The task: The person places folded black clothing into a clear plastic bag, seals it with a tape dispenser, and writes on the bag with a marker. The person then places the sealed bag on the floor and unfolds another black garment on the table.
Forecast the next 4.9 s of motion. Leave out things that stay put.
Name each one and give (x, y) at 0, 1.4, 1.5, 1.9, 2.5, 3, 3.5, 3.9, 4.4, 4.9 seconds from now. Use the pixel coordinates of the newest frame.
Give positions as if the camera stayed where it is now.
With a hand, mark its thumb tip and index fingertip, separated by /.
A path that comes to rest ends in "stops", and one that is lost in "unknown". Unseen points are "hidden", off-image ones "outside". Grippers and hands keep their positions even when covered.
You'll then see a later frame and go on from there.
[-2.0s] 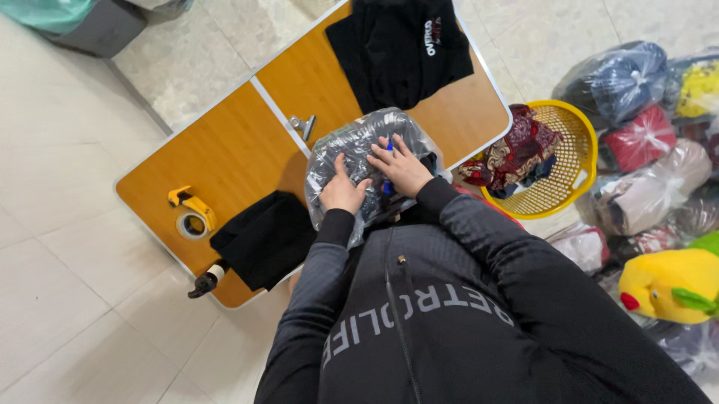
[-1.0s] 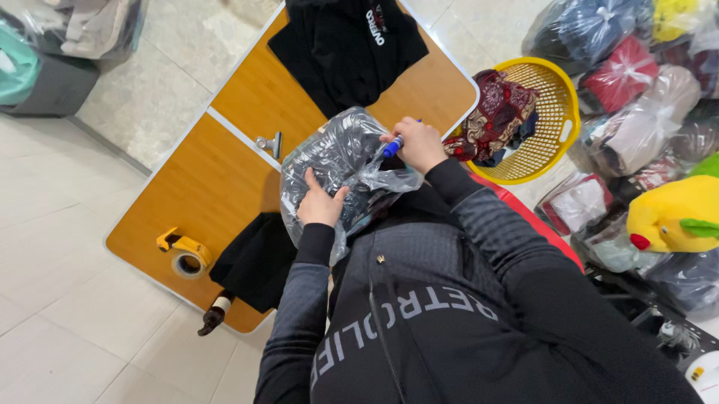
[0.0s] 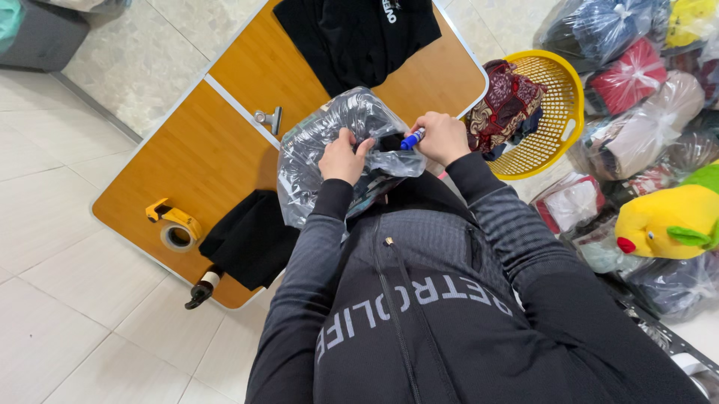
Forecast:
clear plastic bag of dark clothes: (343, 155) (343, 164) (340, 165) (339, 165) (335, 158) (340, 153) (330, 149) stops
blue marker: (418, 136) (403, 134) (392, 137) (393, 136) (374, 130) (358, 115) (354, 108) (333, 117) stops
left hand: (372, 142)/(351, 144) (297, 181)/(275, 189) (297, 185)/(281, 197) (294, 185)/(287, 197) (312, 165)/(292, 156) (335, 172)/(319, 147) (329, 168)/(311, 152) (331, 165)/(299, 142) stops
right hand: (406, 136)/(414, 134) (392, 144)/(399, 114) (396, 136)/(385, 117) (400, 132)/(388, 122) (372, 133)/(360, 105) (340, 110)/(341, 96) (339, 102)/(342, 101) (308, 119)/(323, 117) (305, 127)/(317, 125) (307, 123)/(319, 123)

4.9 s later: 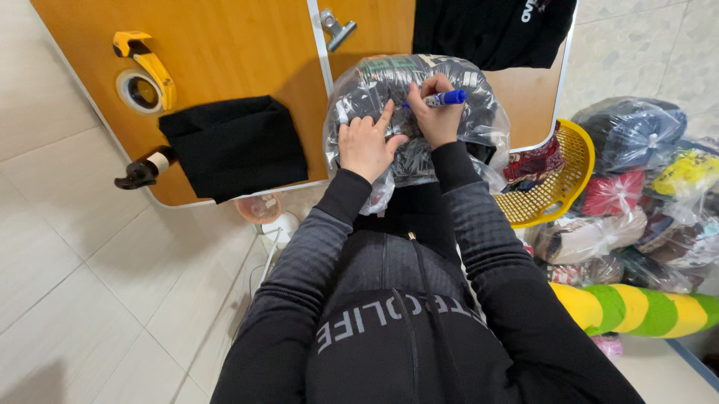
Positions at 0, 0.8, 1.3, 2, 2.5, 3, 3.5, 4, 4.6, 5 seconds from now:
blue marker: (436, 100) (433, 98) (439, 100) (446, 92) (442, 92) (439, 92) (450, 86) (451, 89) (456, 87) (461, 86)
right hand: (412, 86)/(424, 95) (411, 87)/(421, 96) (416, 89)/(425, 96) (419, 77)/(431, 88) (419, 89)/(427, 93) (416, 89)/(425, 94) (425, 74)/(437, 83) (426, 84)/(438, 89) (439, 81)/(448, 87) (438, 73)/(447, 83)

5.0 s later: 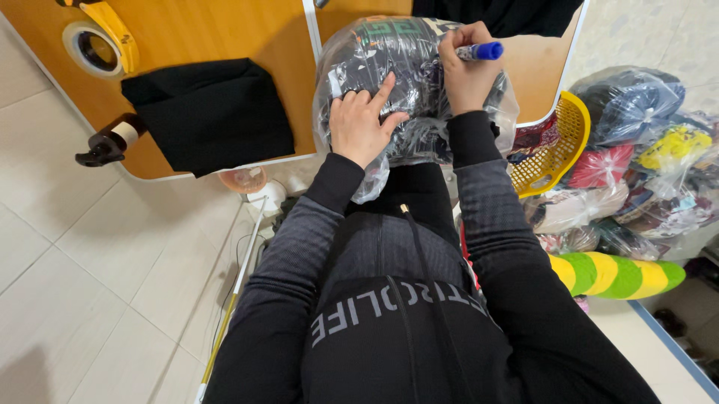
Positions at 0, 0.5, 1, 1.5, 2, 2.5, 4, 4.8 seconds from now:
clear plastic bag of dark clothes: (412, 91) (412, 93) (415, 97) (415, 95) (411, 93) (412, 95) (404, 153) (404, 153)
blue marker: (472, 52) (517, 56) (447, 63) (437, 70) (451, 67) (466, 65) (435, 199) (445, 230)
left hand: (406, 116)/(394, 74) (405, 118)/(393, 76) (405, 121)/(390, 78) (404, 121)/(389, 75) (404, 121)/(390, 77) (403, 120)/(390, 77) (406, 231)/(413, 217) (433, 264)/(433, 248)
right hand: (448, 35)/(456, 47) (502, 24)/(515, 43) (422, 44)/(440, 57) (414, 60)/(426, 65) (428, 52)/(441, 63) (442, 45)/(459, 53) (445, 215)/(459, 207) (478, 262)/(464, 251)

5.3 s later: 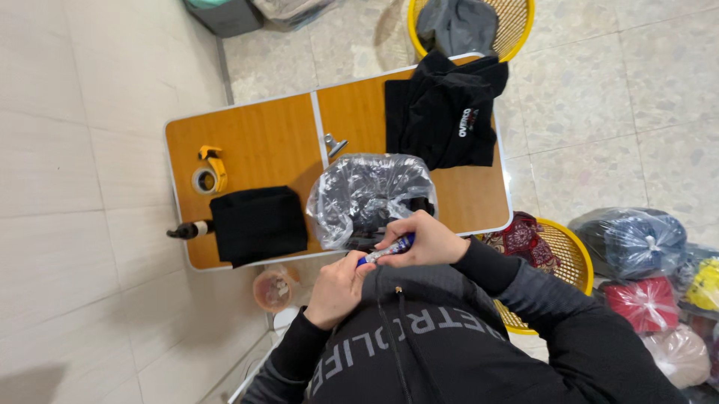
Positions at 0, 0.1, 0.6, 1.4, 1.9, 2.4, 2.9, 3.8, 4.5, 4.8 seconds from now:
clear plastic bag of dark clothes: (371, 199) (371, 199) (351, 190) (399, 191) (399, 191) (397, 180) (387, 177) (377, 178) (375, 166) (394, 167)
blue marker: (386, 250) (383, 256) (291, 215) (213, 181) (230, 163) (230, 163) (230, 163) hidden hidden hidden
left hand: (372, 263)/(366, 259) (365, 266)/(363, 264) (305, 239)/(316, 248) (206, 177)/(216, 182) (283, 171)/(283, 164) (374, 200)/(379, 187) (387, 195)/(389, 179) (356, 172)/(349, 186) (353, 154)/(349, 157) (376, 144)/(373, 146)
right hand: (385, 264)/(386, 252) (381, 269)/(381, 255) (304, 239)/(297, 211) (370, 267)/(373, 240) (445, 214)/(467, 182) (439, 208)/(442, 197) (408, 206)/(403, 191) (441, 180)/(445, 173) (448, 179)/(450, 185) (465, 190)/(467, 200)

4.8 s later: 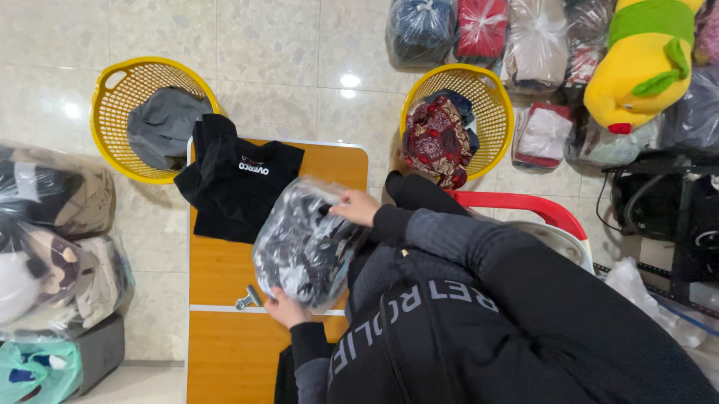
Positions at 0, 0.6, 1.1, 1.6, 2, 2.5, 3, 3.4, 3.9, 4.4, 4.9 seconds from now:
clear plastic bag of dark clothes: (308, 245) (344, 204) (350, 142) (362, 90) (369, 72) (371, 42) (340, 33) stops
left hand: (272, 286)/(275, 285) (294, 216)/(290, 221) (301, 111)/(295, 121) outside outside (394, 10)/(393, 7) (387, 39)/(387, 36) (387, 30)/(384, 14) (355, 58)/(335, 40) (329, 160)/(301, 160) (325, 249)/(303, 256)
right hand: (333, 210)/(344, 206) (400, 188)/(399, 194) (417, 146)/(412, 151) (399, 77)/(393, 86) (387, 37)/(382, 43) (387, 6)/(388, 11) (419, 38)/(417, 48) (421, 29)/(436, 18) (412, 14)/outside (339, 106)/(322, 82) (326, 198)/(304, 180)

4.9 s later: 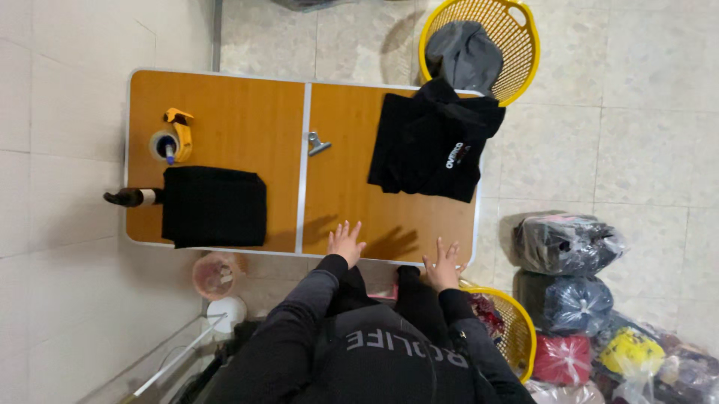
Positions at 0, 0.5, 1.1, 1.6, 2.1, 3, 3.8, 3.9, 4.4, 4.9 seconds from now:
black shirt with white and red print: (435, 140) (435, 140) (435, 140) (435, 140) (460, 135) (426, 181) stops
silver bulldog clip: (318, 145) (318, 145) (318, 145) (318, 145) (318, 145) (318, 145) (318, 145) (350, 129) (275, 132) (252, 143)
left hand: (365, 247)/(359, 223) (325, 213)/(317, 194) (369, 195)/(363, 177) (370, 199)/(364, 182) (369, 205)/(361, 188) (354, 202)/(346, 188) (363, 152)/(354, 139) (364, 147)/(356, 136) (301, 142)/(283, 136) (300, 173)/(285, 166)
right hand: (422, 255)/(441, 233) (381, 226)/(393, 206) (404, 195)/(411, 178) (404, 198)/(411, 182) (411, 167)/(435, 146) (415, 230)/(411, 219) (393, 212)/(411, 199) stops

